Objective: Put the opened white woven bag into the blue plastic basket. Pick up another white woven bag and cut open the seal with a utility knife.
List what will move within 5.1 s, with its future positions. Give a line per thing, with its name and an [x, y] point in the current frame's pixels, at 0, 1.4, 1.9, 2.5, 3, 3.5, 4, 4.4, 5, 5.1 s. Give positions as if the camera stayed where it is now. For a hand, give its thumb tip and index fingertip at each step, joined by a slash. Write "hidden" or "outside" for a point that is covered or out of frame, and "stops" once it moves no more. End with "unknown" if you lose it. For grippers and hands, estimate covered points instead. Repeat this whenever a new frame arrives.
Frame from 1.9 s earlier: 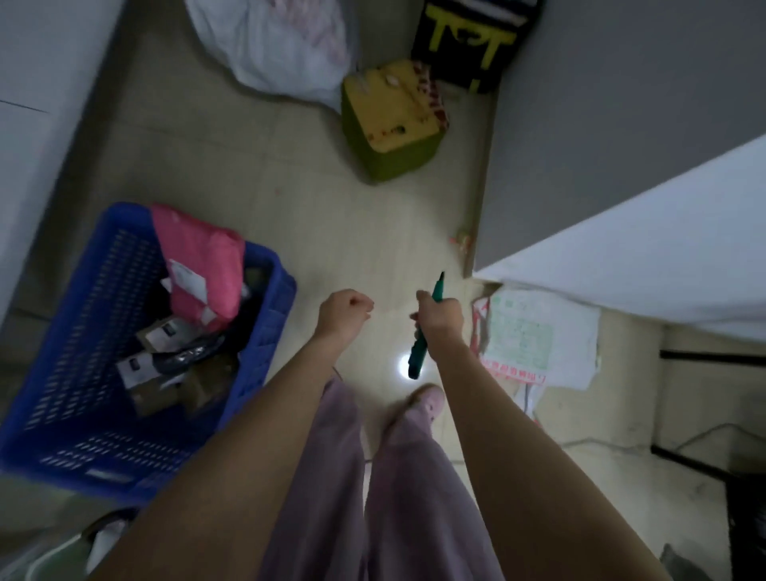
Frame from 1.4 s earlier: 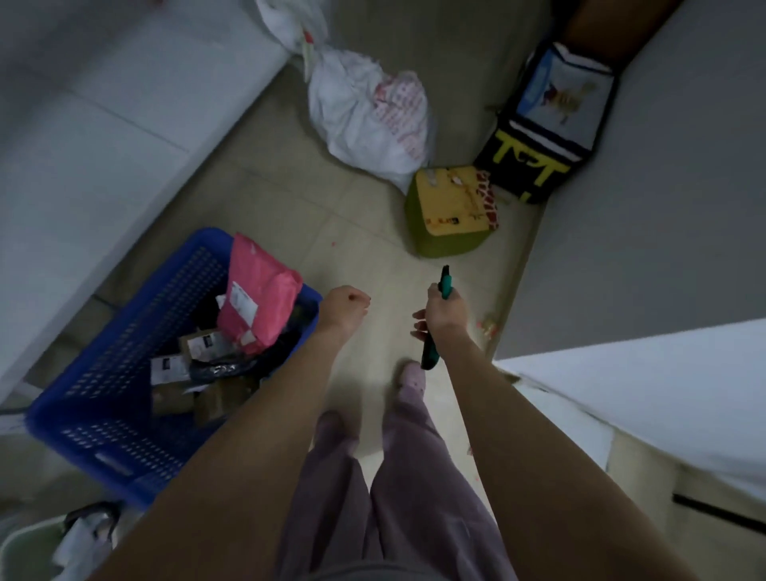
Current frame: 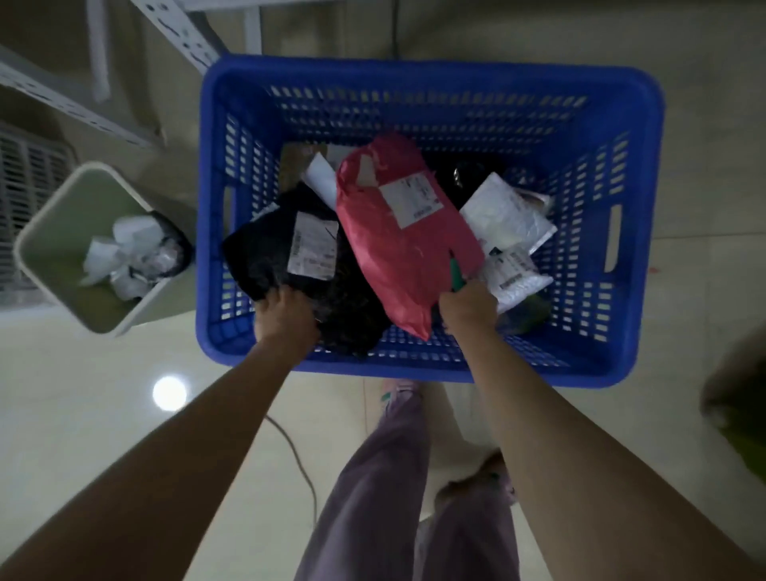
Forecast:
green utility knife: [456, 278] outside hidden outside outside outside outside outside hidden hidden
pink plastic mailer parcel: [405, 234] [615, 243] stops
left hand: [308, 311]/[299, 294] outside unknown
right hand: [449, 292]/[456, 296] outside unknown

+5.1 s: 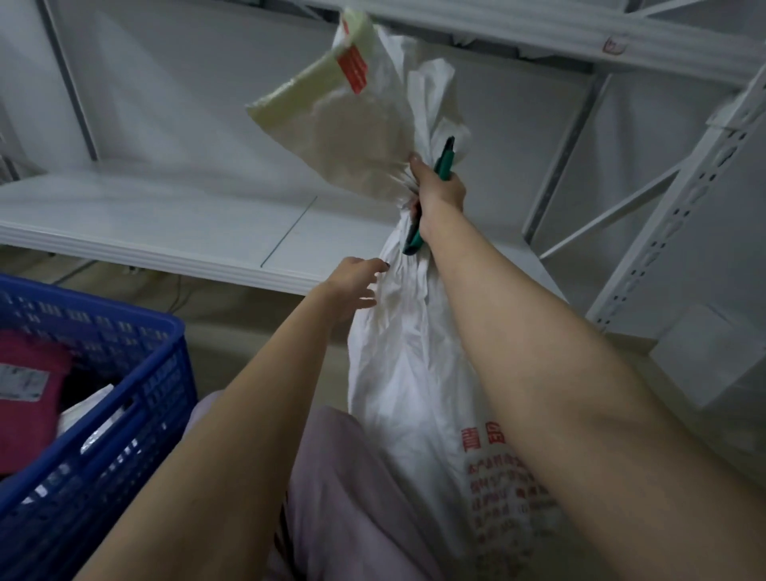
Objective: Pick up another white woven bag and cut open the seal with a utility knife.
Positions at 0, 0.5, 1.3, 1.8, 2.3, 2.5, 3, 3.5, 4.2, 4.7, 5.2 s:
green utility knife: [431, 196] [380, 180] [382, 304] [376, 319] [354, 352] [350, 362] [360, 341] [362, 330] [371, 323] [351, 319] [359, 314]
white woven bag with red print: [413, 341] [368, 318] [349, 387] [336, 398] [320, 418] [322, 425] [334, 414] [332, 401] [326, 383] [322, 388] [328, 392]
left hand: [386, 267]/[385, 275] [347, 274]/[342, 272] [333, 330]/[334, 284] [309, 326]/[321, 302] [312, 342]/[309, 319] [312, 350]/[309, 335] [321, 345]/[307, 344] [317, 311]/[316, 286] [299, 297]/[303, 291] [293, 309]/[311, 297] [291, 330]/[299, 326]
right hand: [413, 158]/[419, 177] [345, 149]/[358, 169] [347, 294]/[359, 297] [345, 308]/[343, 310] [317, 361]/[331, 340] [310, 372]/[328, 355] [340, 368]/[354, 354] [339, 341]/[352, 328] [336, 325]/[345, 316] [330, 333]/[342, 318] [352, 338]/[357, 334]

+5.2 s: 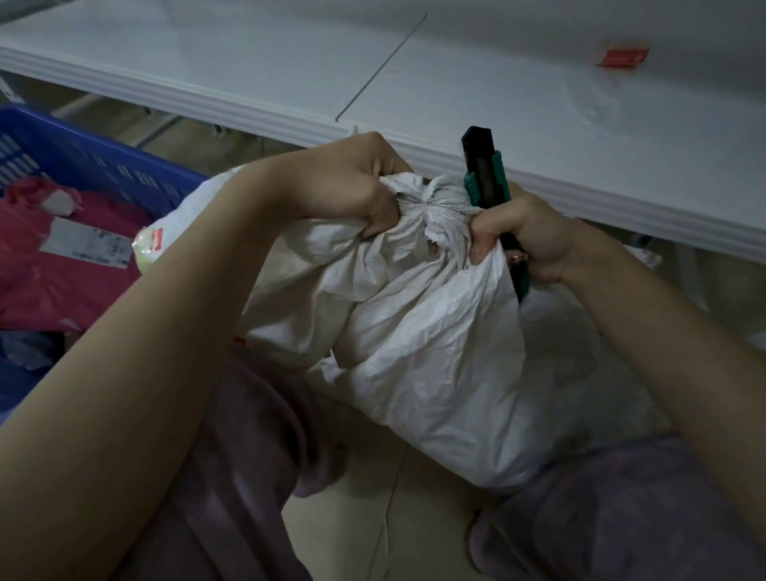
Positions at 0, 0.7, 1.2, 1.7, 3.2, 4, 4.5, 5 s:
green utility knife: [496, 213] [483, 216] [471, 204] [490, 209] [494, 189] [472, 181] [520, 228] [527, 212]
white woven bag with red print: [419, 317] [418, 299] [409, 299] [404, 307] [427, 311] [390, 306] [412, 322] [421, 316]
left hand: [368, 231]/[383, 225] [409, 169]/[402, 127] [405, 162]/[402, 116] [412, 153]/[383, 168] [468, 204]/[410, 108] [368, 175]/[330, 114] [427, 200]/[400, 159] [443, 191]/[413, 154]
right hand: [474, 257]/[488, 254] [434, 209]/[443, 215] [397, 167]/[422, 200] [419, 214]/[422, 206] [434, 150]/[416, 144] [431, 156]/[438, 160] [496, 194]/[478, 198] [509, 222]/[492, 204]

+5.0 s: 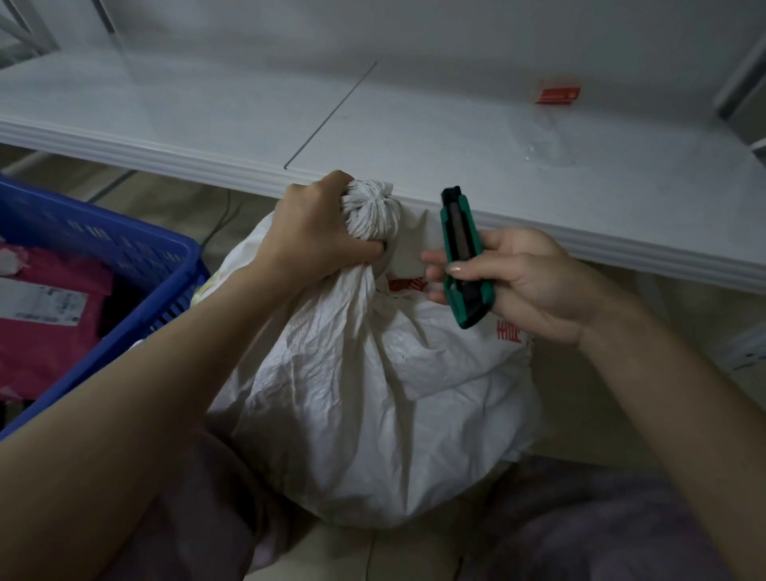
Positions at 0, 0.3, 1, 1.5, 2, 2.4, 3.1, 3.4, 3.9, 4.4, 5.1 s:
green utility knife: [463, 256] [450, 251] [439, 245] [437, 250] [433, 256] [431, 279] [440, 266] [428, 265] [422, 258] [448, 218] [472, 211]
white woven bag with red print: [371, 365] [371, 363] [369, 358] [366, 357] [362, 360] [362, 368] [363, 369] [360, 370] [361, 369] [374, 373] [386, 380]
left hand: [381, 238]/[353, 202] [381, 236]/[351, 202] [374, 237]/[341, 213] [378, 239]/[347, 210] [376, 240]/[344, 210] [381, 251]/[354, 216] [373, 253]/[353, 214] [370, 249]/[337, 222] [385, 231]/[335, 236] [412, 246]/[384, 248] [422, 257]/[395, 231]
right hand: [446, 267]/[430, 248] [451, 234]/[428, 250] [441, 246]/[431, 204] [429, 257]/[424, 204] [428, 260]/[422, 208] [406, 281]/[427, 281] [415, 282]/[434, 268] [405, 273]/[427, 252] [404, 260]/[431, 240] [425, 222]/[456, 210] [414, 194]/[449, 206]

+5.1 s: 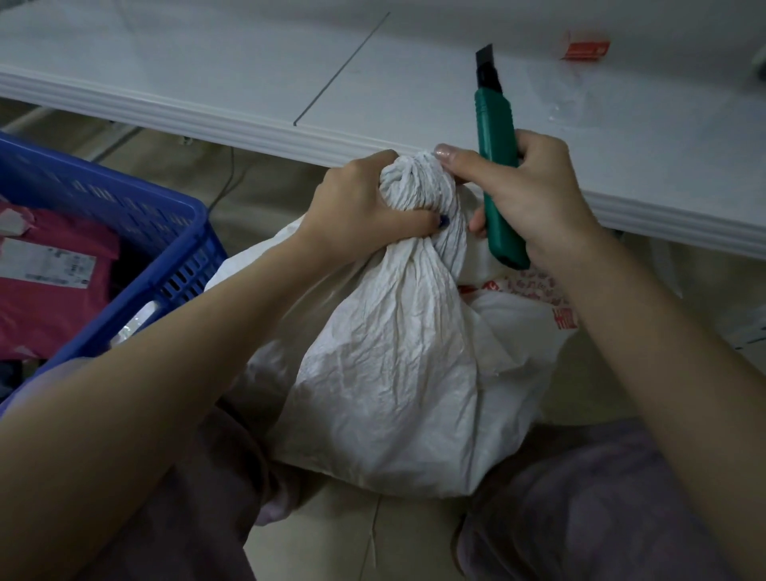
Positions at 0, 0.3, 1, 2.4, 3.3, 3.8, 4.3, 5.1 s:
green utility knife: [498, 165] [484, 180] [523, 189] [569, 283] outside hidden hidden hidden
white woven bag with red print: [401, 341] [391, 345] [411, 345] [393, 370] [401, 142] outside outside outside
left hand: [444, 214]/[413, 188] [430, 227]/[397, 191] [449, 229]/[391, 174] [411, 257]/[359, 218] outside unknown
right hand: [437, 145]/[473, 161] [421, 150]/[440, 171] [475, 196]/[503, 183] [500, 257]/[515, 271] outside unknown

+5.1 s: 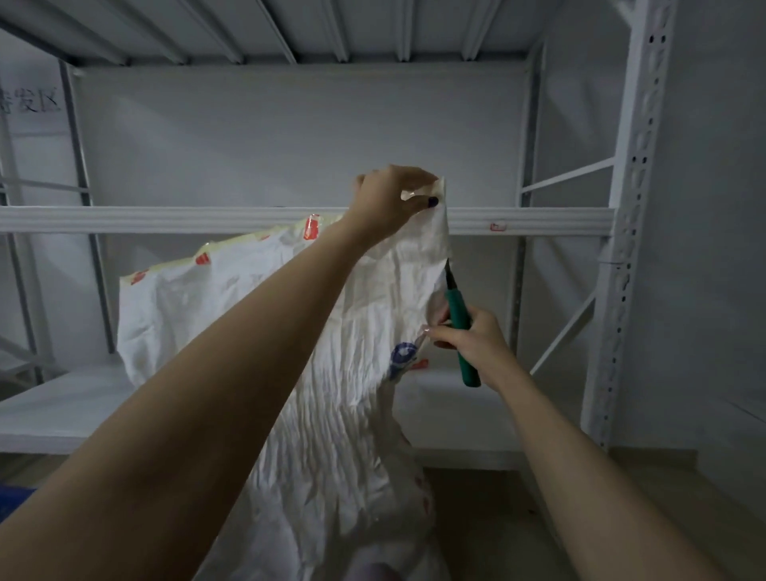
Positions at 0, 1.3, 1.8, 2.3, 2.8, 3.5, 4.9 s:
green utility knife: [461, 326] [488, 287] [509, 329] [376, 300] [304, 239] [277, 236] [430, 247]
white woven bag with red print: [341, 395] [311, 434] [314, 461] [317, 465] [300, 423] [283, 421] [355, 412]
left hand: [434, 195]/[430, 177] [292, 264]/[255, 244] [231, 402]/[210, 413] [243, 376]/[249, 373] [231, 255]/[222, 242] [195, 228]/[193, 222] [368, 261]/[354, 233]
right hand: [424, 330]/[438, 325] [480, 279]/[487, 278] [500, 332]/[511, 334] [356, 288]/[359, 293] [278, 215]/[280, 225] [225, 239]/[244, 242] [391, 250]/[401, 247]

